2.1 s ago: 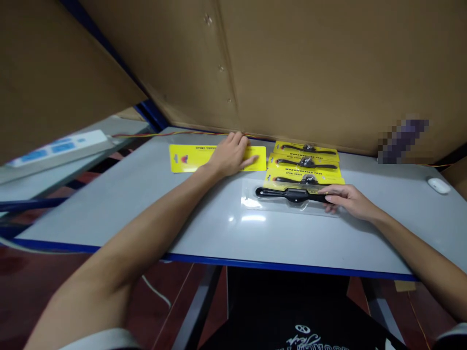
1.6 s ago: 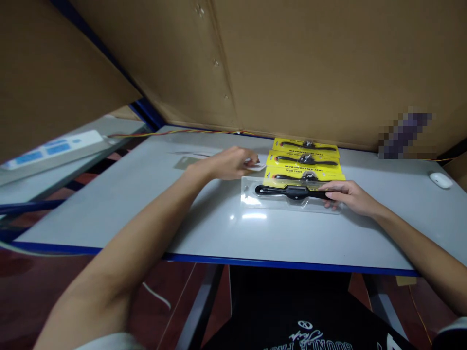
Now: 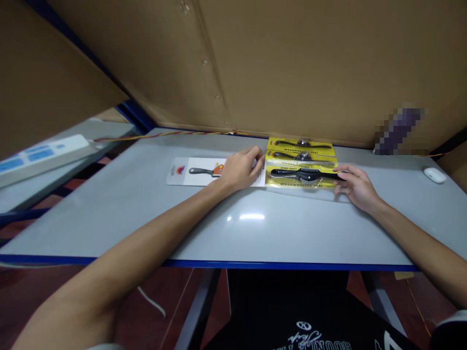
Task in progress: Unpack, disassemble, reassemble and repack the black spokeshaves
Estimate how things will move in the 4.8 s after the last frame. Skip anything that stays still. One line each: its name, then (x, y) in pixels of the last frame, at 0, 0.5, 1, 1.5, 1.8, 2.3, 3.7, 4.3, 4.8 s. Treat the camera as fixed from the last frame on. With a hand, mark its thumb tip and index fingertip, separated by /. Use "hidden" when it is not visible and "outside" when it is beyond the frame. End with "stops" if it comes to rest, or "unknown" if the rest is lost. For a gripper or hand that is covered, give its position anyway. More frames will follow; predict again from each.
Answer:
black spokeshave: (308, 175) (308, 175) (305, 178) (303, 186) (300, 196) (305, 203) hidden hidden hidden
clear plastic blister cover: (306, 180) (307, 180) (305, 183) (303, 191) (301, 201) (306, 205) (279, 207) (277, 207) (281, 206)
yellow backing card with white back: (216, 172) (215, 176) (222, 175) (226, 180) (241, 188) (251, 192) (275, 207) (272, 207) (278, 206)
left hand: (261, 158)/(260, 161) (259, 158)/(260, 158) (268, 163)/(269, 165) (278, 168)/(281, 169) (297, 189)/(299, 182) (310, 219)/(321, 191) unknown
right hand: (334, 175)/(335, 171) (336, 175)/(336, 172) (332, 178)/(331, 176) (326, 188)/(323, 185) (317, 201)/(308, 193) (306, 212)/(296, 205) (314, 215)/(300, 211) (307, 215)/(299, 208) (314, 208)/(306, 206)

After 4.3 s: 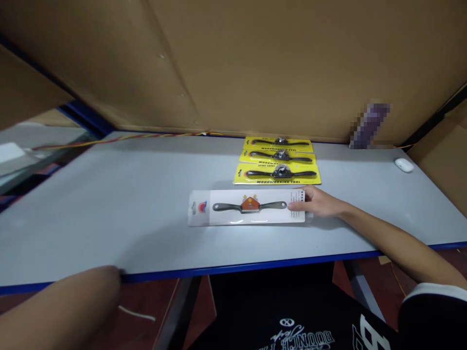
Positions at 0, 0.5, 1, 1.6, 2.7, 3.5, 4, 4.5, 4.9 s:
clear plastic blister cover: (252, 207) (258, 206) (267, 188) (272, 190) (277, 197) (276, 196) (276, 197) (281, 195) (281, 195)
yellow backing card with white back: (247, 207) (254, 206) (266, 188) (271, 190) (271, 201) (270, 201) (270, 201) (275, 200) (275, 200)
right hand: (283, 213)/(277, 206) (290, 204)/(284, 203) (288, 196)/(285, 189) (292, 193)/(283, 188) (300, 201)/(293, 200) (300, 202)/(293, 199) (299, 201)/(298, 198) (302, 199)/(301, 199) (301, 199)/(301, 199)

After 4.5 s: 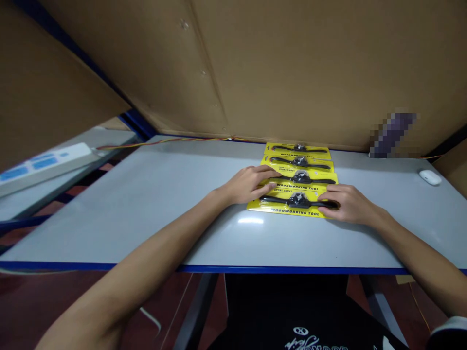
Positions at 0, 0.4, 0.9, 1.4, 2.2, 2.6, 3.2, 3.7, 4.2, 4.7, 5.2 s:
black spokeshave: (298, 201) (299, 201) (298, 200) (299, 193) (293, 186) (287, 192) (292, 192) (295, 187) (301, 184) hidden hidden
clear plastic blister cover: (298, 201) (299, 201) (298, 200) (300, 194) (293, 187) (289, 192) (292, 193) (296, 189) (302, 187) hidden hidden
yellow backing card with white back: (292, 205) (292, 205) (293, 206) (298, 198) (292, 190) (287, 196) (290, 197) (294, 193) (297, 190) (304, 196) (301, 201)
left hand: (276, 183)/(280, 177) (276, 186)/(281, 177) (281, 205)/(286, 183) (279, 196)/(267, 183) (269, 184)/(260, 175) (259, 184)/(256, 174) (256, 181)/(256, 177) (266, 180)/(254, 177) (267, 178)/(250, 177) (259, 174)/(252, 170) (271, 171)/(271, 166)
right hand: (319, 206)/(318, 206) (318, 206)/(318, 206) (319, 203)/(315, 206) (317, 198)/(321, 206) (310, 198)/(311, 202) (306, 207)/(303, 204) (309, 206)/(305, 203) (314, 200)/(313, 204) (317, 196)/(317, 203) (323, 199)/(326, 204) (316, 217)/(313, 209)

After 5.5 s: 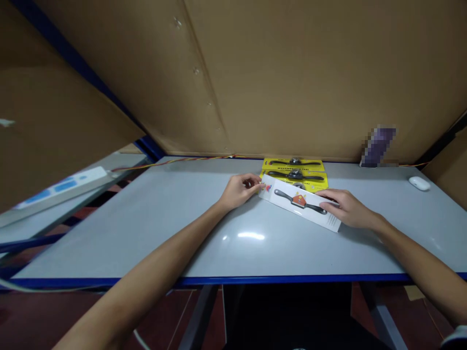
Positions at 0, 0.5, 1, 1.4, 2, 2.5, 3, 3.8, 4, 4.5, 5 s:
black spokeshave: hidden hidden hidden (297, 198) (288, 208) (286, 210) (290, 213) stops
clear plastic blister cover: hidden hidden hidden (297, 200) (288, 207) (285, 208) (332, 154) (349, 178) (352, 180) (363, 188) (363, 188)
yellow backing card with white back: (298, 203) (300, 199) (292, 201) (253, 182) (231, 194) (224, 195) (209, 187) stops
yellow backing card with white back: (310, 188) (310, 188) (310, 188) (310, 188) (310, 188) (310, 188) (310, 188) (310, 188) (310, 188) (295, 195) (297, 195)
left hand: (266, 184)/(261, 184) (265, 186)/(255, 189) (258, 182)/(250, 188) (226, 166)/(215, 170) (212, 155)/(215, 157) (232, 174)/(229, 168) (217, 166)/(220, 166) (268, 190)/(272, 185) (267, 191)/(272, 185) (273, 196)/(278, 192) (268, 193)/(274, 185)
right hand: (319, 202)/(309, 199) (322, 201)/(309, 198) (316, 212)/(302, 196) (315, 210)/(300, 196) (315, 214)/(299, 211) (308, 218)/(297, 209) (359, 177)/(345, 164) (349, 185)/(351, 182) (344, 184)/(342, 174) (315, 203)/(310, 195) (318, 196)/(313, 199)

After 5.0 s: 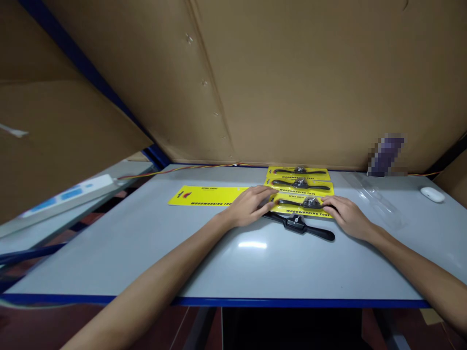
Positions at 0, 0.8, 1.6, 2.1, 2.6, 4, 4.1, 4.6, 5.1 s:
black spokeshave: (310, 203) (306, 201) (306, 192) (308, 207) (308, 207) (308, 211) (308, 215) stops
yellow backing card with white back: (303, 206) (300, 204) (275, 194) (226, 184) (221, 194) (209, 200) stops
clear plastic blister cover: (310, 202) (306, 200) (303, 191) (304, 177) (368, 193) (372, 194) stops
black spokeshave: (301, 184) (301, 184) (301, 184) (301, 184) (301, 184) (299, 195) (298, 198) (301, 193) (305, 188)
yellow backing card with white back: (298, 186) (298, 186) (298, 186) (298, 186) (298, 186) (287, 200) (286, 202) (294, 199) (296, 193)
clear plastic blister cover: (301, 183) (301, 183) (301, 183) (301, 183) (301, 183) (298, 195) (297, 198) (301, 193) (304, 188)
left hand: (272, 203)/(278, 194) (272, 196)/(268, 199) (243, 177)/(243, 178) (188, 180)/(198, 174) (223, 174)/(227, 169) (249, 186)/(247, 180) (250, 186)/(248, 180) (263, 201)/(268, 191) (270, 190)/(264, 191)
right hand: (325, 206)/(318, 209) (321, 203)/(314, 207) (320, 209)/(316, 200) (331, 199)/(326, 190) (369, 198)/(371, 187) (317, 205)/(307, 203) (316, 209)/(306, 206) (321, 196)/(313, 195) (324, 191)/(318, 191)

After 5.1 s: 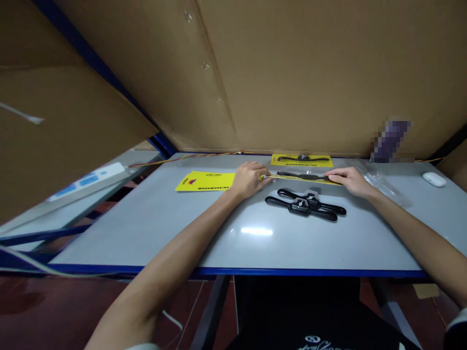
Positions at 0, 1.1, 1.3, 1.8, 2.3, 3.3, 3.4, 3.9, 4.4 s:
black spokeshave: (308, 175) (305, 177) (309, 175) (311, 187) stops
yellow backing card with white back: (301, 178) (289, 177) (285, 172) (222, 151) (226, 170) (217, 175) stops
clear plastic blister cover: (308, 174) (306, 176) (309, 174) (316, 153) (373, 172) (365, 172) stops
spokeshave in yellow blister pack: (302, 159) (302, 159) (302, 159) (302, 159) (302, 159) (300, 158) (300, 158) (302, 160) (310, 170)
left hand: (274, 176)/(268, 178) (265, 170)/(260, 173) (251, 162)/(249, 166) (181, 152)/(185, 146) (208, 156)/(214, 153) (255, 171)/(254, 172) (255, 171)/(254, 171) (255, 170)/(252, 180) (264, 176)/(263, 181)
right hand: (327, 177)/(321, 178) (322, 180)/(314, 178) (328, 180)/(320, 179) (348, 166)/(340, 163) (390, 174)/(375, 164) (316, 163)/(313, 159) (310, 164)/(306, 157) (307, 164)/(303, 153) (313, 175)/(310, 166)

